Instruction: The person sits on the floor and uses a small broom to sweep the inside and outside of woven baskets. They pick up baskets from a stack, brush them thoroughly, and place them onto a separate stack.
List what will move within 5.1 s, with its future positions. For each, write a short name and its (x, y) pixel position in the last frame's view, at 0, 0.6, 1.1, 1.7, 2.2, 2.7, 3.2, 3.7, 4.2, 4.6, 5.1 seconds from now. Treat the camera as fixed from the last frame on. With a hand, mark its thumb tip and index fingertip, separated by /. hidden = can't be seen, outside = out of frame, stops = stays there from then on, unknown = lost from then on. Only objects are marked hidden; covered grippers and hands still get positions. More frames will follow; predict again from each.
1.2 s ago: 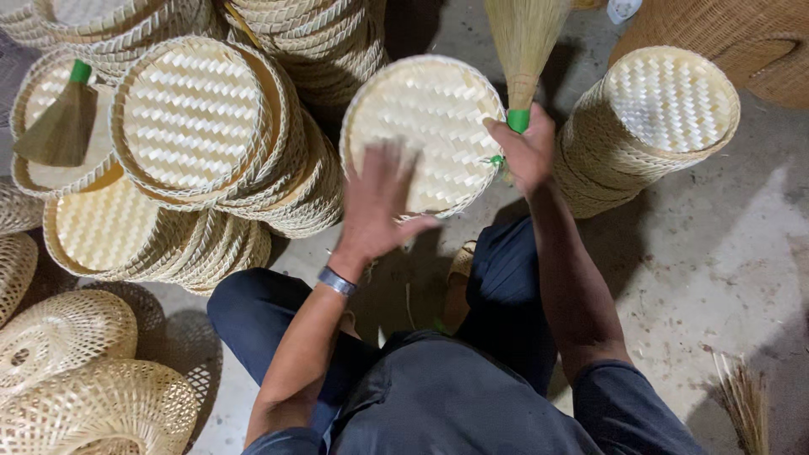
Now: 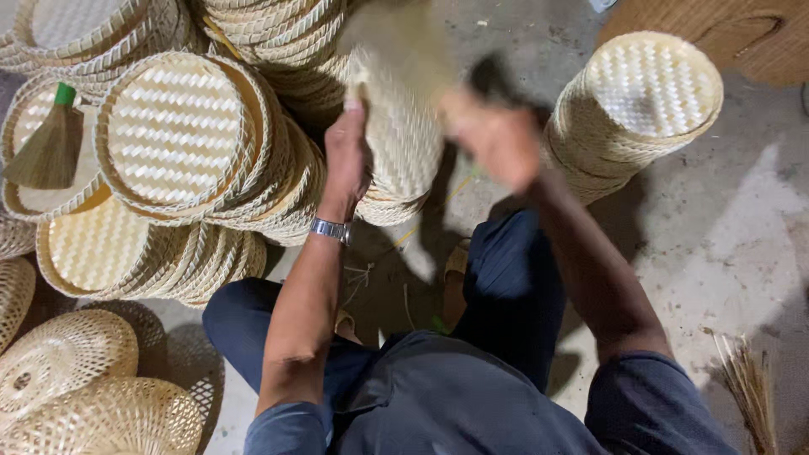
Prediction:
small straw broom with green handle: (411, 57) (504, 48) (559, 54) (762, 104) (768, 122) (499, 86) (460, 114) (471, 98) (447, 96) (438, 60) (529, 56)
round woven bamboo tray: (394, 124) (414, 114) (469, 98) (656, 85) (662, 89) stops
round woven bamboo tray: (173, 130) (173, 130) (173, 130) (173, 130) (173, 130) (173, 130) (171, 125) (128, 63) (263, 46) (318, 44) (415, 125)
left hand: (344, 98)/(356, 101) (436, 191)/(450, 161) (443, 201)/(442, 150) (342, 249)/(340, 251) (343, 251)/(346, 248) (283, 179)/(263, 154) (224, 183)/(220, 169) (141, 138)/(132, 138) (211, 85)/(210, 67) (329, 124)/(339, 100) (388, 187)/(355, 150)
right hand: (463, 142)/(470, 123) (491, 108)/(503, 114) (549, 97)/(563, 102) (705, 130)/(712, 139) (712, 128)/(711, 148) (493, 143)/(507, 149) (476, 172)/(491, 168) (477, 155)/(496, 116) (456, 133)/(443, 96) (458, 140)/(443, 121) (487, 126)/(492, 127)

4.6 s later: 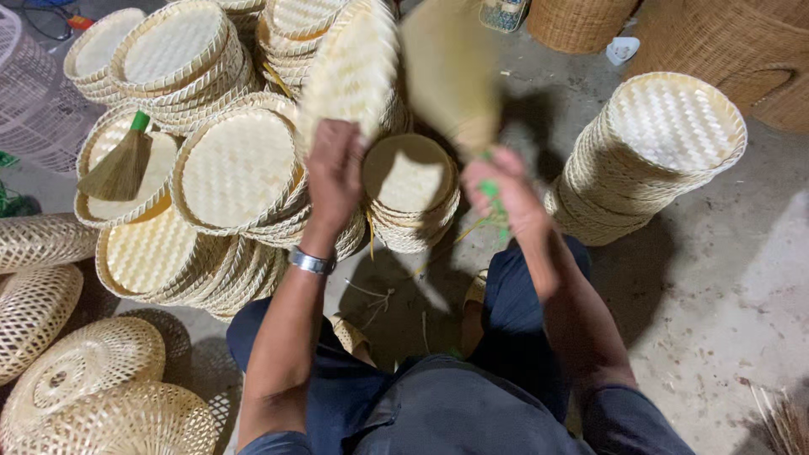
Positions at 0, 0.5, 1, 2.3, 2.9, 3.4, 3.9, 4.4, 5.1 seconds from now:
small straw broom with green handle: (458, 88) (542, 85) (397, 136) (497, 74) (506, 123) (588, 94) (791, 128) (781, 136) (457, 97)
round woven bamboo tray: (351, 76) (437, 148) (412, 167) (428, 121) (358, 98) (501, 129) (697, 96) (677, 121) (636, 107)
left hand: (358, 144)/(368, 123) (409, 202)/(380, 168) (347, 164)/(342, 142) (407, 159)/(410, 145) (375, 122)/(372, 103) (486, 209)/(519, 182) (401, 273)/(405, 260) (378, 289)/(382, 275) (257, 226)/(239, 208)
right hand: (475, 159)/(462, 143) (503, 149)/(509, 149) (475, 166)/(474, 154) (488, 135)/(490, 97) (510, 172)/(518, 152) (564, 158)/(567, 168) (745, 146)/(738, 152) (726, 168)/(724, 182) (471, 159)/(479, 154)

